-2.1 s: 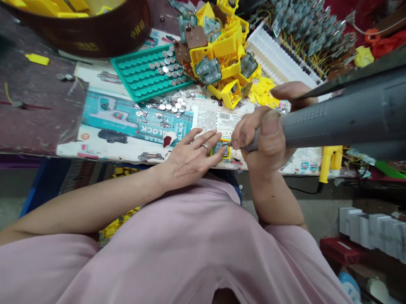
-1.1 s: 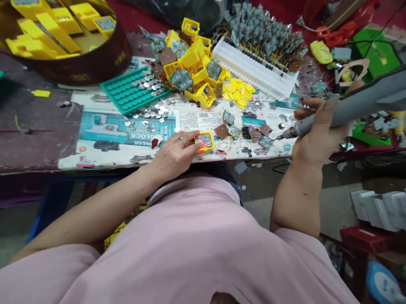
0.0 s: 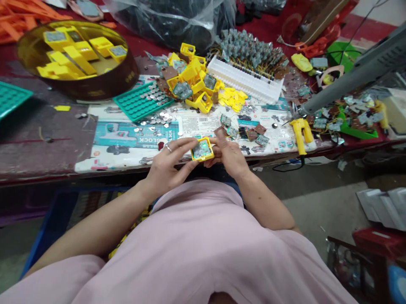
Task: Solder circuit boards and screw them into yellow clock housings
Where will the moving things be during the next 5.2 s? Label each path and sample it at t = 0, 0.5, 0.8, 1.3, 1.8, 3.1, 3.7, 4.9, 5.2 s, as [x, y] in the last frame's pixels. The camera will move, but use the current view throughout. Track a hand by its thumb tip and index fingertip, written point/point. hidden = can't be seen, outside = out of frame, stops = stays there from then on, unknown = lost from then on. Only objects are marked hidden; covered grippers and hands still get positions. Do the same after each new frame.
yellow clock housing with circuit board: [202, 150] [191, 141] [190, 140] [179, 146] hidden hidden hidden hidden hidden
yellow clock housing with circuit board: hidden hidden hidden hidden hidden [86, 8] [171, 118] [198, 144] [199, 144]
left hand: [196, 161]/[200, 142] [179, 141]/[193, 140] [179, 142]/[192, 139] [166, 154]/[174, 143] [115, 215]/[126, 213] outside/[101, 15] [163, 109]/[187, 108] [203, 152]/[195, 113] [200, 155]/[201, 124]
right hand: [218, 131]/[198, 144] [195, 152]/[195, 129] [192, 154]/[192, 130] [184, 160]/[182, 135] [189, 147]/[186, 142] [200, 144]/[196, 140] [202, 145]/[197, 142] [201, 146]/[202, 135] [203, 146]/[203, 134]

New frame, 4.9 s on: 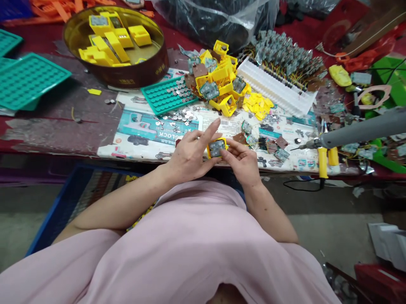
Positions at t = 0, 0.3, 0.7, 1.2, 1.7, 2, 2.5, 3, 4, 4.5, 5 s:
yellow clock housing with circuit board: [217, 149] [218, 148] [191, 145] [160, 145] [177, 150] [176, 155] [169, 149] [176, 152] [176, 145] [190, 148] [200, 151]
silver button battery: hidden hidden hidden [201, 135] [183, 147] hidden hidden hidden hidden hidden hidden
silver button battery: hidden hidden hidden hidden hidden hidden [198, 143] [182, 149] hidden hidden hidden
silver button battery: hidden hidden hidden hidden hidden hidden hidden hidden [189, 139] [197, 144] hidden
left hand: [220, 158]/[221, 117] [216, 160]/[224, 129] [185, 135]/[197, 128] [152, 134]/[165, 133] [170, 139]/[179, 136] [171, 145]/[183, 142] [163, 139]/[173, 137] [169, 142]/[181, 140] [170, 134]/[179, 132] [188, 137]/[196, 136] [199, 141]/[206, 140]
right hand: [220, 151]/[220, 139] [221, 152]/[223, 139] [197, 163]/[193, 156] [201, 134]/[199, 135] [185, 147]/[183, 147] [188, 156]/[181, 153] [197, 141]/[198, 142] [187, 149]/[183, 149] [190, 141]/[190, 139] [202, 145]/[198, 146] [209, 150]/[206, 149]

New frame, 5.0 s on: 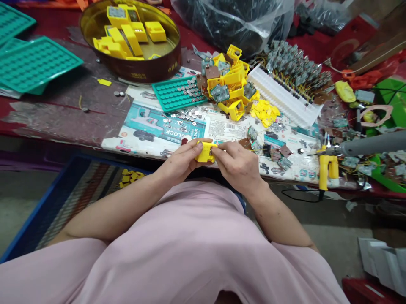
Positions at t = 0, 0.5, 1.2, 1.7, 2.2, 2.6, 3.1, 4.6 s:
grey electric screwdriver: [371, 144] [371, 144] [371, 144] [371, 144] [371, 144] [371, 144] [371, 144] outside
yellow clock housing with circuit board: [207, 153] [207, 145] [214, 156] [206, 144] [217, 140] [220, 143] [225, 148] [224, 153]
small yellow battery cover: hidden hidden hidden [273, 114] [259, 121] [230, 144] [229, 145] hidden
left hand: [207, 142]/[213, 142] [221, 146]/[215, 140] [216, 160]/[219, 156] [215, 152]/[206, 123] [217, 135]/[218, 131] [225, 141]/[222, 132] [232, 149]/[228, 136] [228, 147]/[226, 147]
right hand: [216, 153]/[212, 152] [244, 150]/[237, 146] [265, 121]/[263, 122] [274, 118]/[270, 116] [262, 122]/[259, 122] [237, 155]/[227, 146] [232, 159]/[221, 152] [347, 155]/[361, 135]

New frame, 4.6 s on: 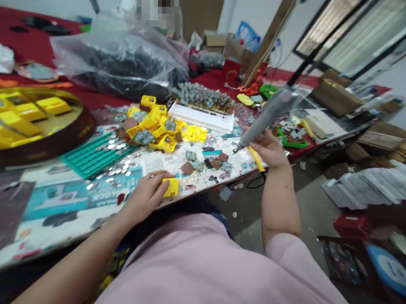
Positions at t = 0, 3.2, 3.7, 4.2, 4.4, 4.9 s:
grey electric screwdriver: [270, 114] [175, 135] [166, 150] [180, 147] [185, 141] [176, 145]
left hand: [169, 181]/[174, 179] [145, 186]/[153, 183] [164, 189]/[163, 170] [165, 191]/[168, 167] [170, 195]/[163, 163] [171, 193]/[167, 163]
right hand: [250, 147]/[252, 130] [135, 145]/[147, 121] [144, 159]/[154, 154] [148, 163]/[160, 132] [150, 157]/[164, 129] [151, 161]/[160, 170]

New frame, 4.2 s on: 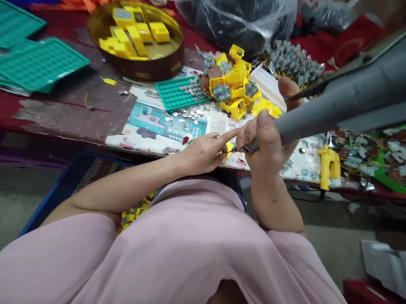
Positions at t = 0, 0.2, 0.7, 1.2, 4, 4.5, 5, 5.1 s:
grey electric screwdriver: [333, 110] [326, 106] [313, 107] [309, 106] hidden hidden [361, 143] [352, 149]
left hand: [223, 153]/[242, 132] [224, 159]/[236, 125] [220, 157]/[231, 129] [224, 159]/[229, 146] [225, 141]/[228, 140] [218, 155]/[233, 137] [223, 161]/[232, 149] [221, 162]/[231, 157]
right hand: [259, 115]/[285, 85] [259, 111]/[281, 84] [251, 116]/[248, 130] [254, 109]/[248, 131] unknown

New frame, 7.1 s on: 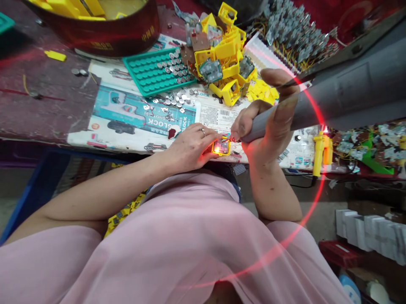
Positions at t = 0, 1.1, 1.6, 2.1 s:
grey electric screwdriver: [330, 100] hidden [382, 40] [391, 89]

